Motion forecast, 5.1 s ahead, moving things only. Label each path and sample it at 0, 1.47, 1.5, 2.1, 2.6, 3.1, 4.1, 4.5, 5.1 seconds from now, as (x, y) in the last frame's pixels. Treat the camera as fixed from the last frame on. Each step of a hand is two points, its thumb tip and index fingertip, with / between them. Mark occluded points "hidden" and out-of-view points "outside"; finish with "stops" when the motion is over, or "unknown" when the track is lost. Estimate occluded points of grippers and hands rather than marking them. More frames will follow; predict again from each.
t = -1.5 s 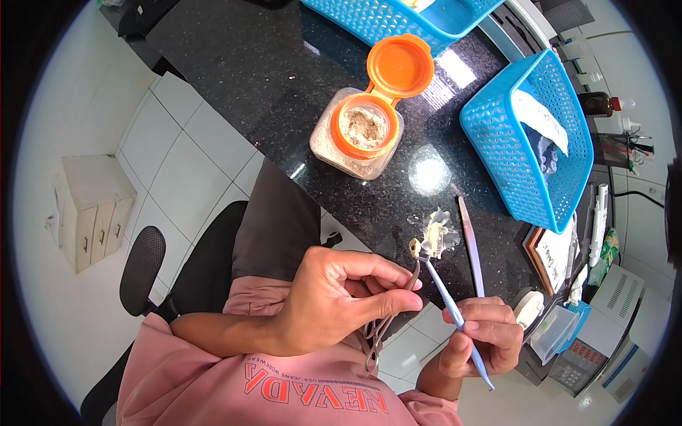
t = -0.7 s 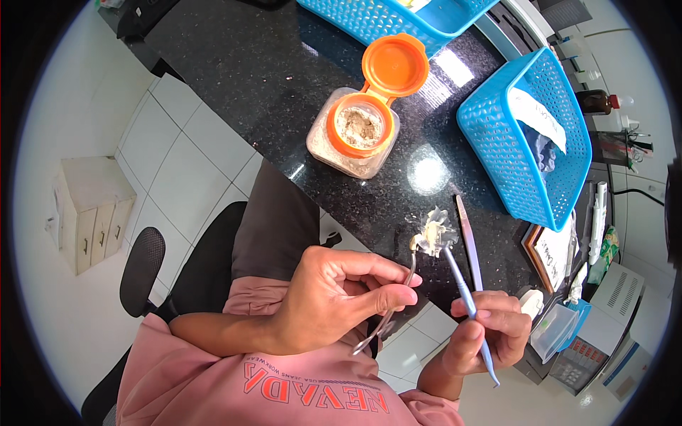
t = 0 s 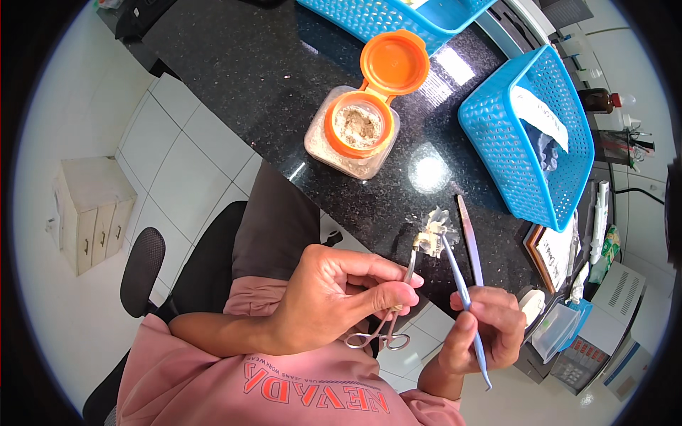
left hand: (406, 289)/(412, 281) (409, 291)/(409, 284) (409, 291)/(409, 284) (406, 292)/(410, 284) (407, 286)/(413, 283) (399, 278)/(415, 282) (399, 277)/(415, 284) (391, 269)/(409, 283) (388, 257)/(411, 275)
right hand: (457, 307)/(477, 305) (453, 321)/(475, 316) (452, 321)/(475, 316) (451, 319)/(474, 316) (465, 311)/(484, 307) (458, 318)/(479, 315) (450, 316)/(474, 313) (461, 317)/(481, 314) (457, 317)/(479, 314)

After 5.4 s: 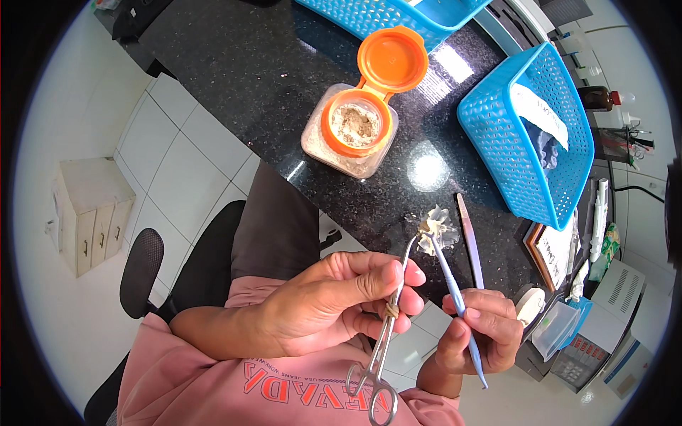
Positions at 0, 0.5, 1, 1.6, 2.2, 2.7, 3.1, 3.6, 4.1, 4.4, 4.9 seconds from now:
metal locking forceps: (391, 309) (393, 309) (395, 311) (404, 307) stops
blue double-ended dental tool: (460, 307) (460, 306) (467, 304) (462, 305) (475, 303) (465, 300) (462, 304) (460, 305) (461, 304) (463, 303) (467, 306)
left hand: (388, 259)/(409, 276) (388, 259)/(410, 275) (388, 259)/(411, 278) (381, 259)/(421, 269) (389, 251)/(416, 269) (385, 252)/(412, 269) (389, 252)/(415, 269) (383, 255)/(424, 270) stops
right hand: (447, 314)/(471, 311) (446, 312)/(469, 310) (456, 305)/(475, 304) (449, 312)/(471, 310) (463, 310)/(485, 307) (455, 300)/(473, 301) (451, 311)/(472, 309) (450, 310)/(470, 309) (450, 310)/(470, 309) (452, 308)/(471, 308) (459, 311)/(478, 310)

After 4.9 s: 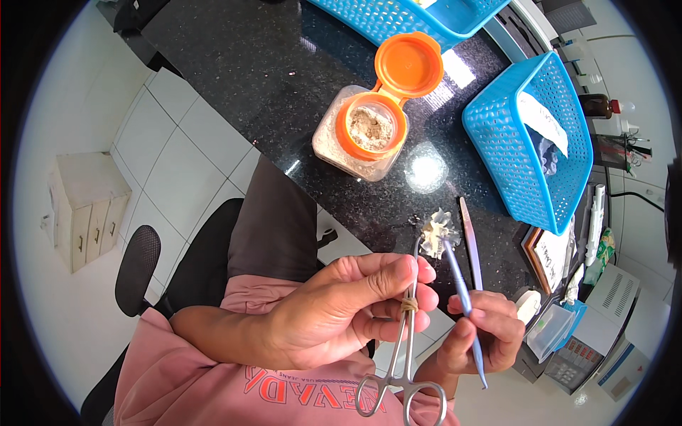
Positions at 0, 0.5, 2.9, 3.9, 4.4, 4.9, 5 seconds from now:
metal locking forceps: (408, 306) (408, 313) (408, 321) stops
left hand: (392, 252)/(424, 272) (400, 264)/(419, 282) (419, 284)/(426, 293) stops

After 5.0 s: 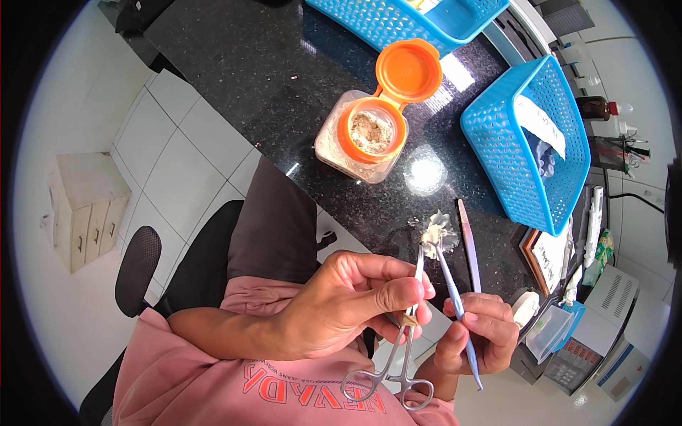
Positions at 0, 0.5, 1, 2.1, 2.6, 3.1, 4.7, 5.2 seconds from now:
metal locking forceps: (409, 321) (409, 317) (396, 305) (382, 309) (383, 309) (387, 316) (400, 318) (401, 318)
blue double-ended dental tool: (459, 311) (463, 310) (489, 310) (457, 319) (450, 320) (475, 312) (462, 315) (451, 315)
small cream dental crown: (426, 237) (426, 235) (414, 247) (409, 248) (410, 249) (408, 253) (401, 239) (402, 240)
left hand: (414, 283)/(424, 291) (410, 276)/(423, 287) (404, 297)/(411, 286) (401, 295)/(398, 283) (403, 295)/(400, 283) (403, 301)/(397, 286) (409, 291)/(413, 288) unknown
right hand: (451, 316)/(469, 313) (455, 316)/(472, 315) (482, 323)/(500, 312) (447, 326)/(465, 323) (440, 328)/(461, 324) (470, 325)/(486, 316) (454, 322)/(474, 317) (441, 323)/(463, 316)

